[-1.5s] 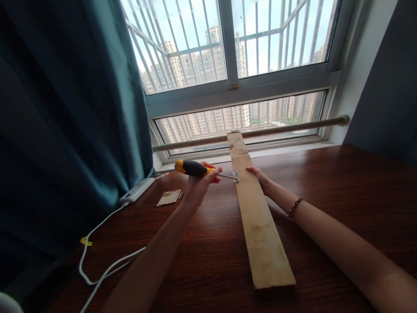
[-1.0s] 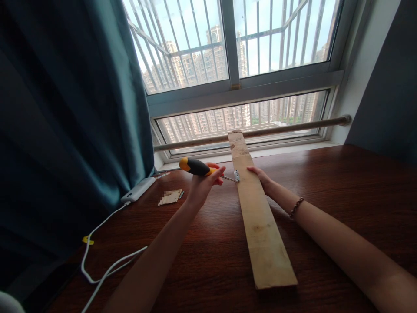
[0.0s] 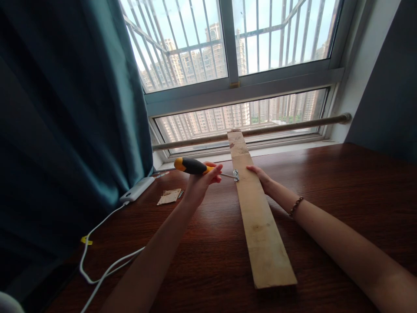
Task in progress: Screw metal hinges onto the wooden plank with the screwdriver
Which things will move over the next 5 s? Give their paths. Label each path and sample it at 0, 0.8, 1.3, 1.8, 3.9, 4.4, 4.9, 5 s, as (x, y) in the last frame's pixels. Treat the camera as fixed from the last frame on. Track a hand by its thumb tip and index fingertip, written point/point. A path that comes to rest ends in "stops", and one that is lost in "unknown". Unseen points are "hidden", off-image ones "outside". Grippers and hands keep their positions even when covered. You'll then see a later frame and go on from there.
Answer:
yellow and black screwdriver: (201, 169) (206, 165) (207, 164) (208, 164) (200, 216) (199, 213) (200, 201) (198, 208)
left hand: (221, 167)/(218, 167) (225, 169)/(220, 164) (227, 170)/(221, 166) (227, 169)/(221, 163) (199, 209)/(209, 204) (203, 206)/(208, 199) (203, 196)/(210, 189) (205, 193)/(211, 186)

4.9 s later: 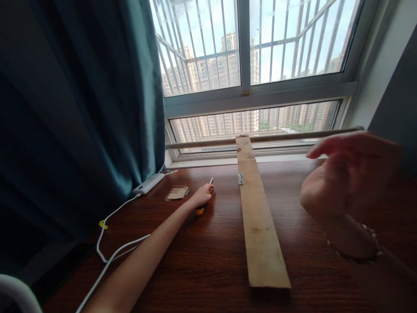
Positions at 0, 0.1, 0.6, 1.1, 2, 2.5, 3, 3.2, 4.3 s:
left hand: (209, 196)/(216, 190) (211, 193)/(217, 187) (249, 182)/(245, 178) (243, 183)/(243, 180) (244, 182)/(246, 182) (243, 183)/(246, 180) (244, 183)/(241, 180) (243, 184)/(241, 182) (241, 181)/(239, 180)
right hand: (326, 155)/(319, 143) (277, 151)/(269, 150) (241, 171)/(241, 173) (240, 175)/(240, 175) (242, 173)/(242, 174) (243, 169)/(244, 169) (241, 178)/(244, 177) stops

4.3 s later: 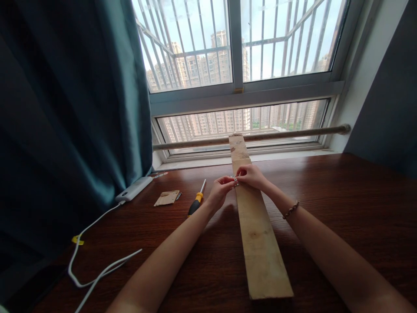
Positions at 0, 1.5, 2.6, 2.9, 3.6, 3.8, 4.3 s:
small metal hinge: (235, 180) (167, 193) (161, 200) stops
left hand: (237, 182)/(234, 181) (169, 190)/(165, 190) (224, 189)/(225, 187) (203, 183)/(202, 182) (186, 192)/(184, 195) (185, 193)/(184, 195) (230, 187)/(229, 194)
right hand: (236, 178)/(238, 178) (235, 178)/(238, 177) (220, 186)/(220, 186) (218, 187)/(218, 175) (218, 187)/(218, 183) (221, 181)/(221, 180) (268, 189)/(283, 206)

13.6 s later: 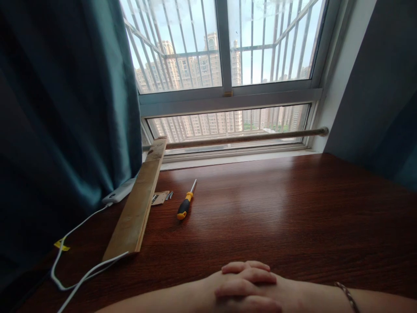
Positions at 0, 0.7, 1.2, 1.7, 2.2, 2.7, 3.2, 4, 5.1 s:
right hand: outside outside outside/(226, 306) unknown

